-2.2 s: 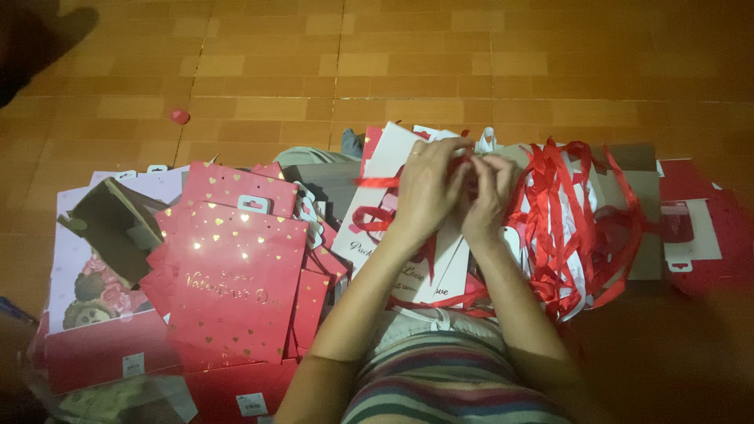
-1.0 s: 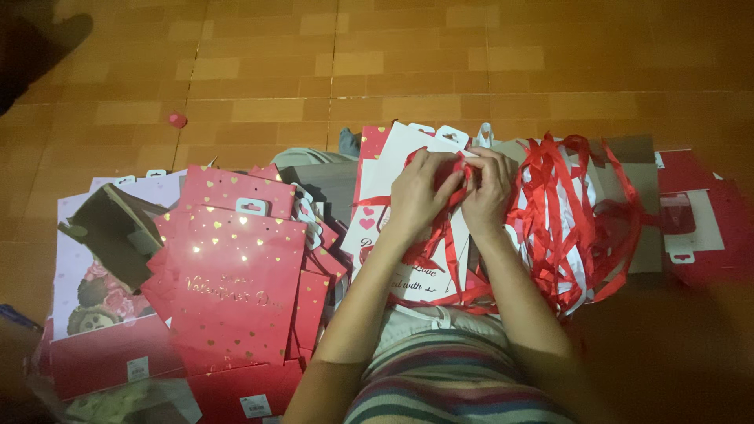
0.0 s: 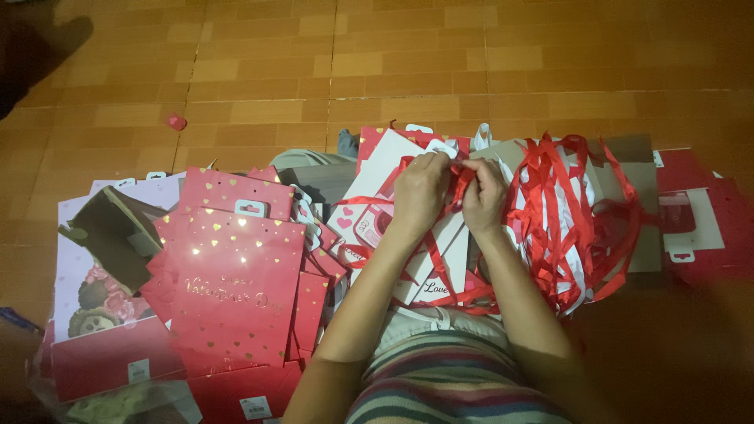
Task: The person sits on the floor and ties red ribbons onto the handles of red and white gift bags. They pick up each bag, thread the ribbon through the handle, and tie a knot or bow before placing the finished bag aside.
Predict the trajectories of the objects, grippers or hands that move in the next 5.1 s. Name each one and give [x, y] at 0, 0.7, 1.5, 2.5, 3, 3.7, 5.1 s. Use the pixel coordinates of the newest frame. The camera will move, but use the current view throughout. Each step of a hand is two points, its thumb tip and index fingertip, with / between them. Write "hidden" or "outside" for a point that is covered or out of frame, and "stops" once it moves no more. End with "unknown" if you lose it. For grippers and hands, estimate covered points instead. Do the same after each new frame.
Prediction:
white "Packed with Love" gift bag: [403, 206] [394, 204] [405, 206] [443, 188] [433, 172] [399, 173] [398, 172]
red satin ribbon: [458, 180] [450, 180] [438, 178] [417, 144] [408, 122] [449, 173] [438, 162]
long red satin ribbon: [412, 250] [412, 250] [403, 236] [569, 184] [562, 179] hidden hidden
left hand: [445, 173]/[447, 165] [437, 169]/[437, 172] [442, 158]/[436, 164] [403, 131]/[400, 138] [394, 107]/[389, 115] [441, 165]/[441, 162] [450, 182]/[445, 177]
right hand: [472, 173]/[465, 165] [477, 174]/[468, 164] [408, 229]/[407, 222] [583, 192]/[577, 171] [496, 197]/[505, 172] [481, 178]/[471, 174] [465, 181]/[460, 169]

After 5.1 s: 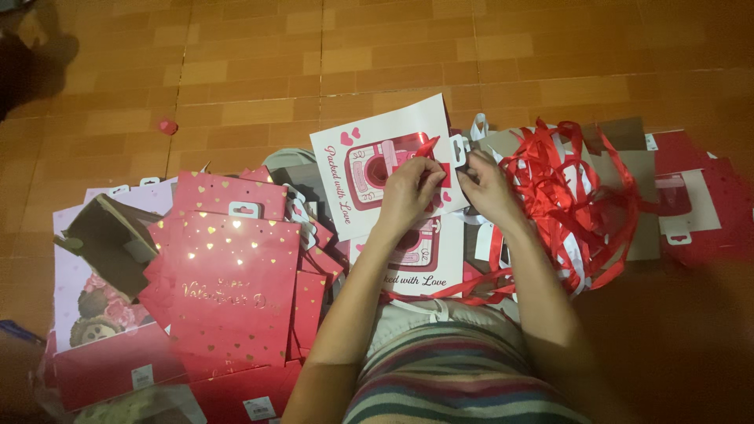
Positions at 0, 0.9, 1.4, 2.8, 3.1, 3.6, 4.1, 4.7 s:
right hand: [457, 173]/[452, 161] [457, 176]/[456, 174] [458, 176]/[458, 170] [458, 179]/[455, 177] [458, 179]/[455, 176] [460, 179]/[460, 176] stops

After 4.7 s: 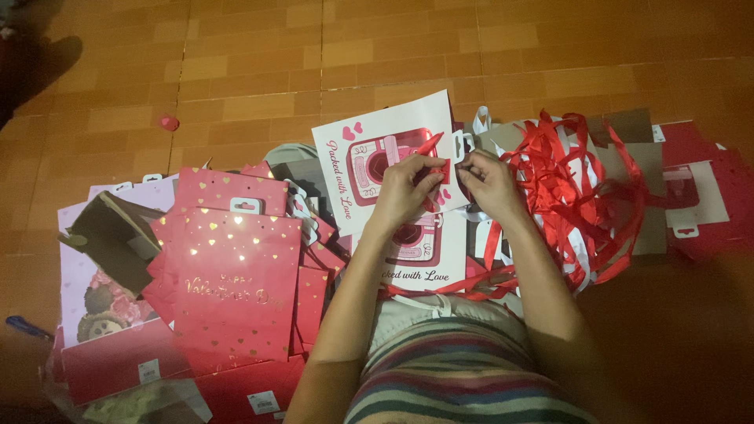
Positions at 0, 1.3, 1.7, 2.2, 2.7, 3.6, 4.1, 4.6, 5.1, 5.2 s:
red satin ribbon: [431, 152] [434, 156] [433, 156] [423, 145] [425, 161] [432, 183] [431, 184] [429, 188] stops
left hand: [440, 176]/[442, 165] [451, 188]/[442, 160] [456, 191]/[447, 150] [448, 183]/[446, 162] [435, 177]/[430, 159] [439, 177]/[439, 149] [441, 174]/[447, 165] stops
right hand: [460, 172]/[463, 173] [460, 171]/[457, 166] [463, 169]/[460, 165] [454, 177]/[461, 178] [459, 171]/[462, 173] [445, 174]/[454, 152] [451, 174]/[453, 158] [459, 172]/[458, 167] stops

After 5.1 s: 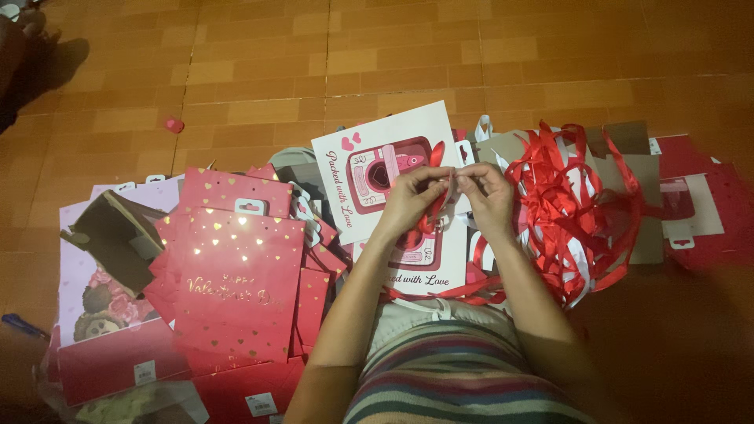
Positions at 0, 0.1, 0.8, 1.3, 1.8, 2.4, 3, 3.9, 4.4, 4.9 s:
red satin ribbon: [431, 194] [431, 195] [436, 198] [425, 187] [425, 160] [428, 167] [418, 172] stops
red gift tag with hearts: [454, 191] [454, 191] [452, 189] [450, 199] [475, 195] [484, 231] stops
left hand: [443, 185]/[450, 173] [445, 182]/[449, 173] [443, 183]/[445, 166] [414, 167]/[419, 156] [438, 150]/[429, 129] [438, 146]/[436, 142] [435, 151]/[432, 151] [442, 160]/[439, 155] stops
right hand: [460, 180]/[461, 176] [460, 179]/[460, 176] [445, 188]/[449, 173] [472, 184]/[468, 172] [480, 180]/[478, 163] [473, 163]/[466, 156] [474, 149]/[459, 142] [452, 165]/[454, 156] stops

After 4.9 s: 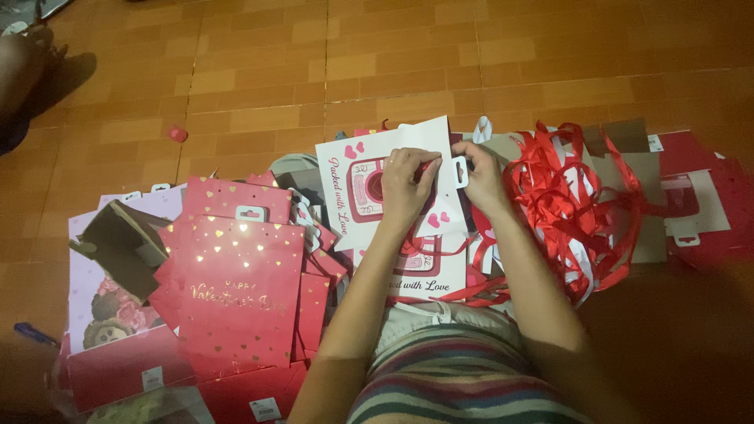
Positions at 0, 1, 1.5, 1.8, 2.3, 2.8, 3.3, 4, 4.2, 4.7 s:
red satin ribbon: [419, 173] [417, 172] [417, 170] [416, 169] [419, 171] [433, 175] [447, 165] [456, 165] [459, 164] [485, 174]
right hand: [449, 162]/[448, 155] [452, 164]/[451, 155] [467, 153]/[458, 152] [468, 155]/[458, 153] [468, 155]/[459, 150] [454, 161]/[456, 162] [464, 154]/[459, 157] [478, 150]/[466, 158] [485, 148]/[472, 156] [551, 135]/[526, 149]

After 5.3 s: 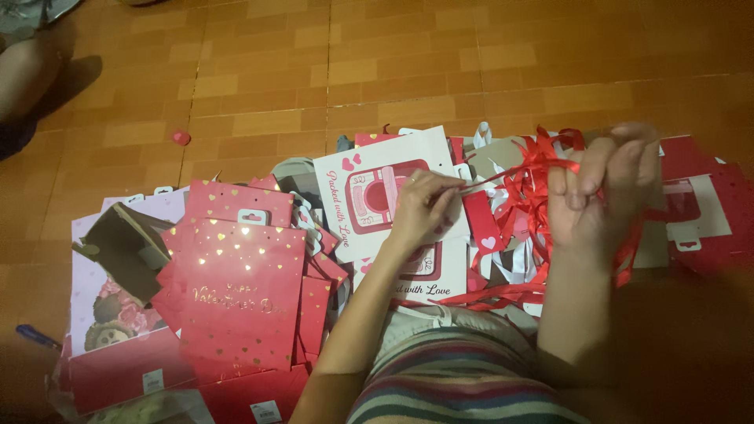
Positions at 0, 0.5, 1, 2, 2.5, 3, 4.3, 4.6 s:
white "Packed with Love" gift bag: [390, 193] [390, 193] [390, 193] [391, 194] [390, 195] [385, 191] [399, 164] [400, 160]
red satin ribbon: [507, 175] [486, 210] hidden hidden hidden hidden hidden hidden
left hand: [453, 191]/[461, 183] [472, 216]/[472, 204] [489, 250]/[493, 232] [445, 199]/[447, 181] [451, 199]/[430, 157] [451, 202]/[443, 164] [427, 178]/[423, 154] [419, 176]/[416, 153]
right hand: [644, 151]/[609, 148] [547, 228]/[495, 193] [491, 217]/[474, 201] [436, 177]/[432, 158] [433, 171]/[435, 155] [452, 167]/[449, 156] [454, 174]/[472, 142] [453, 175]/[478, 140]

